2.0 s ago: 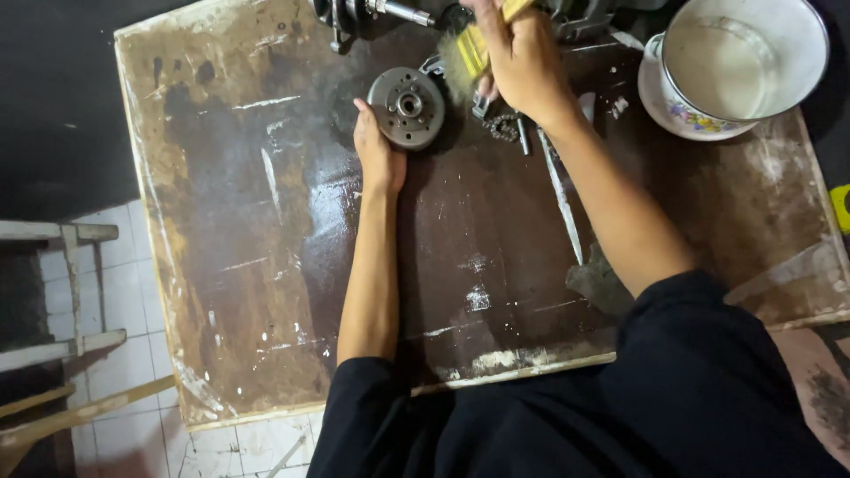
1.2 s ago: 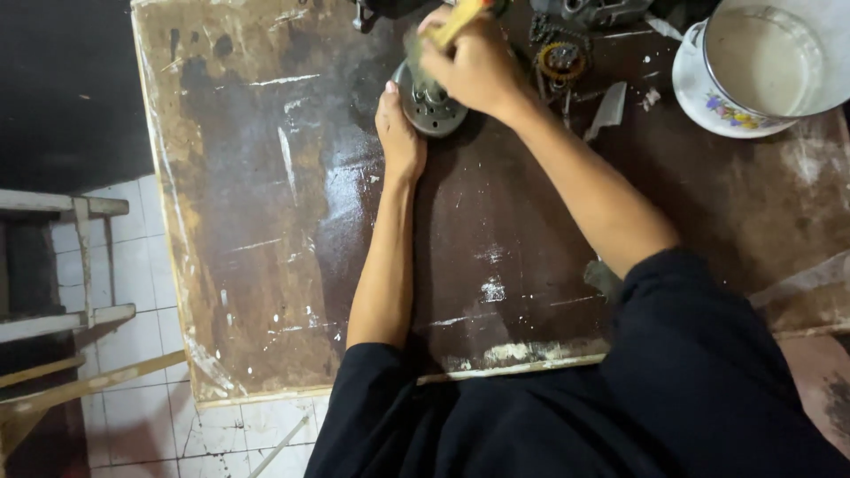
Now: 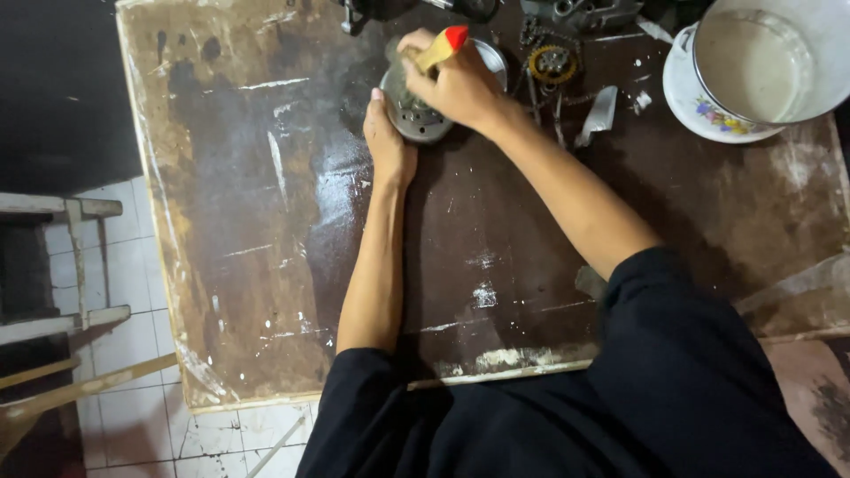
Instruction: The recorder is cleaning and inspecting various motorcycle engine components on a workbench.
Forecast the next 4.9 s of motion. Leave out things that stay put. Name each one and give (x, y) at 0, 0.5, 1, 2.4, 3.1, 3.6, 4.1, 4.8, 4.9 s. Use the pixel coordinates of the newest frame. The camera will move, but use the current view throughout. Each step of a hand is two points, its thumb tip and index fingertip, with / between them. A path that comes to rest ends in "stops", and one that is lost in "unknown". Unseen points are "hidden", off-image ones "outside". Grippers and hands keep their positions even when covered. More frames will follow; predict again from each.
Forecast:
round metal flywheel with holes: (417, 105) (418, 98) (420, 100) (429, 79) (435, 91) (440, 95) (430, 95) stops
yellow paintbrush with red tip: (428, 58) (464, 80) (437, 42) (579, 103) stops
small dark piece of sandpaper: hidden hidden hidden hidden hidden (459, 70) (434, 122) (447, 115) (455, 108)
left hand: (372, 91)/(401, 83) (371, 93)/(399, 83) (377, 94)/(401, 82) (411, 78)/(408, 60) (418, 87)/(415, 75) (395, 84)/(419, 80) (379, 91)/(415, 85) stops
right hand: (400, 73)/(397, 64) (445, 96)/(444, 94) (411, 78)/(410, 72) unknown

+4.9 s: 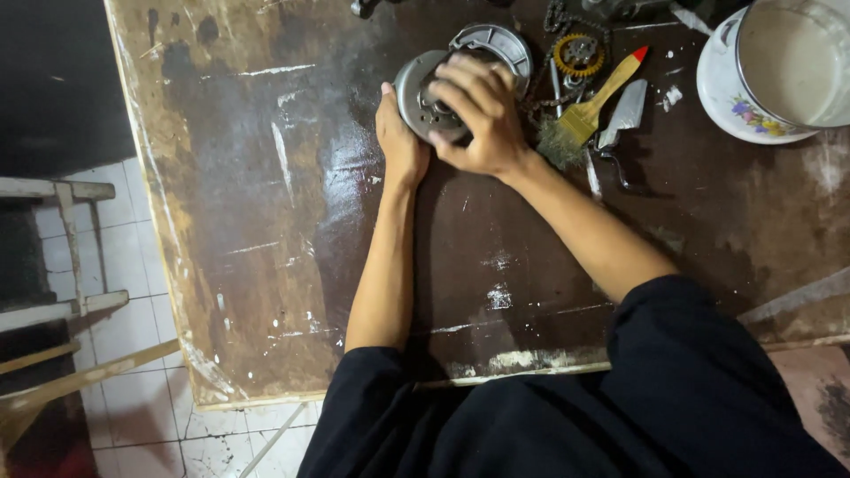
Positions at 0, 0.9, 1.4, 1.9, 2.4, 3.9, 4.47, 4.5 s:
small dark piece of sandpaper: (462, 113) (467, 102) (454, 107) (451, 123) (472, 110) (459, 129) (482, 100) (482, 103)
left hand: (385, 87)/(421, 87) (388, 86)/(422, 85) (391, 85)/(429, 86) (390, 86)/(426, 85) (390, 84)/(426, 80) (371, 88)/(402, 72) stops
right hand: (435, 125)/(438, 84) (437, 123)/(448, 84) (433, 158)/(430, 128) (436, 144)/(438, 114) (445, 117)/(453, 81) (452, 138)/(440, 118) (475, 93)/(480, 85) (472, 95)/(477, 86)

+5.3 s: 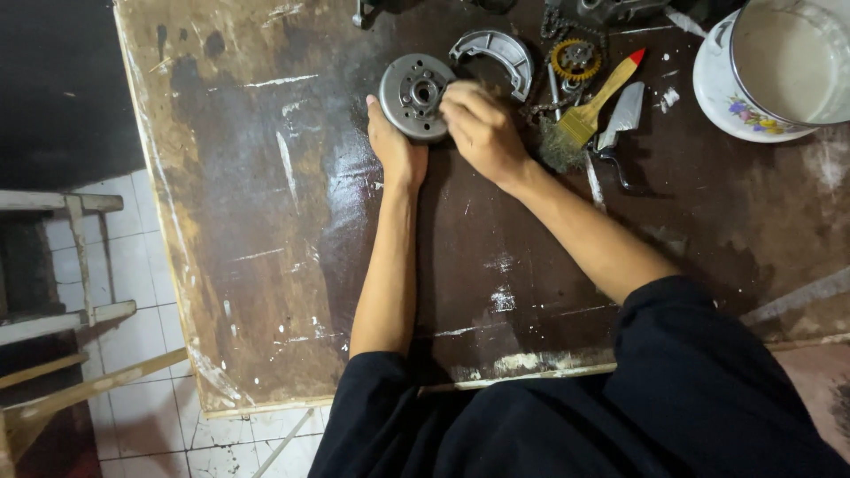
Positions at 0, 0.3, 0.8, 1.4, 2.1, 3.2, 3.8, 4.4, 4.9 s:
round metal flywheel with holes: (420, 97) (421, 93) (423, 91) (415, 73) stops
small dark piece of sandpaper: (454, 114) (460, 124) (452, 140) (454, 121) (453, 125) (457, 112) stops
left hand: (368, 98)/(399, 81) (369, 96)/(401, 79) (370, 95)/(404, 79) (361, 78)/(397, 59) stops
right hand: (445, 113)/(440, 110) (445, 119)/(441, 114) (436, 154)/(429, 127) (434, 135)/(432, 108) (439, 130)/(442, 94) (438, 120)/(439, 86) (437, 123)/(438, 92) (436, 144)/(430, 113) (435, 141)/(432, 109)

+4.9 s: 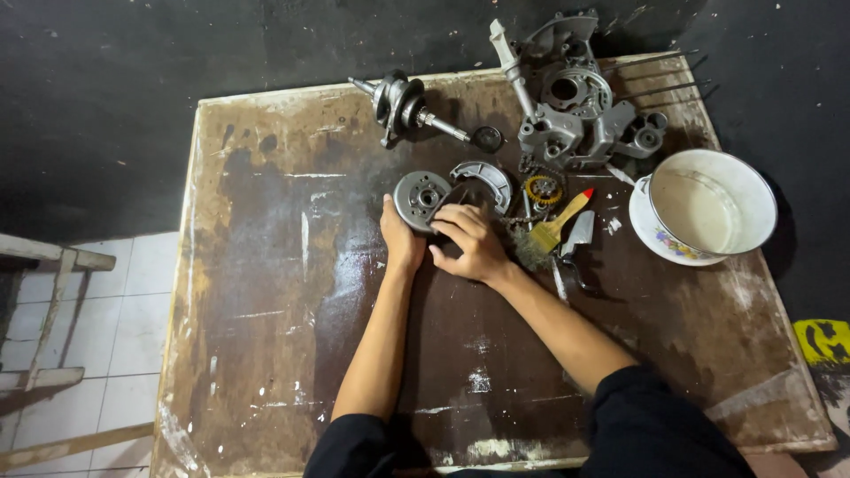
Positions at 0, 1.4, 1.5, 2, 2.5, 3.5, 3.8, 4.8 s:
small dark piece of sandpaper: (452, 223) (448, 234) (450, 234) (449, 237) (448, 239) (451, 236) (449, 238) (444, 246)
right hand: (435, 243)/(437, 220) (438, 240)/(439, 219) (435, 244)/(436, 223) (436, 242)/(437, 224) (437, 245)/(438, 223) (436, 244)/(438, 222) (436, 245)/(438, 223) (431, 258)/(428, 235)

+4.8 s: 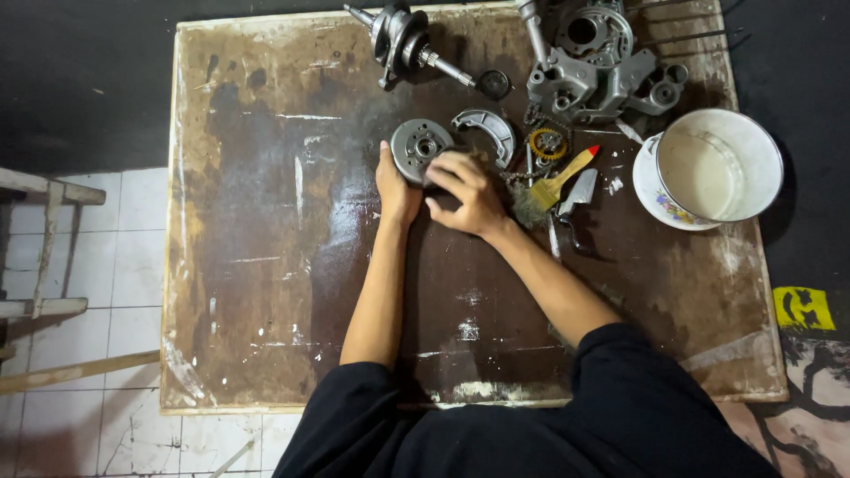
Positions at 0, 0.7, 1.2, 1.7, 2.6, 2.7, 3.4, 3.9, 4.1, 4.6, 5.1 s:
right hand: (430, 203)/(428, 178) (438, 186)/(445, 155) (431, 200)/(432, 173) (436, 197)/(438, 171) (434, 207)/(433, 179) (436, 197)/(441, 166) (436, 194)/(444, 163) (439, 189)/(441, 160) (437, 196)/(436, 168) (434, 200)/(438, 172) (439, 187)/(450, 153)

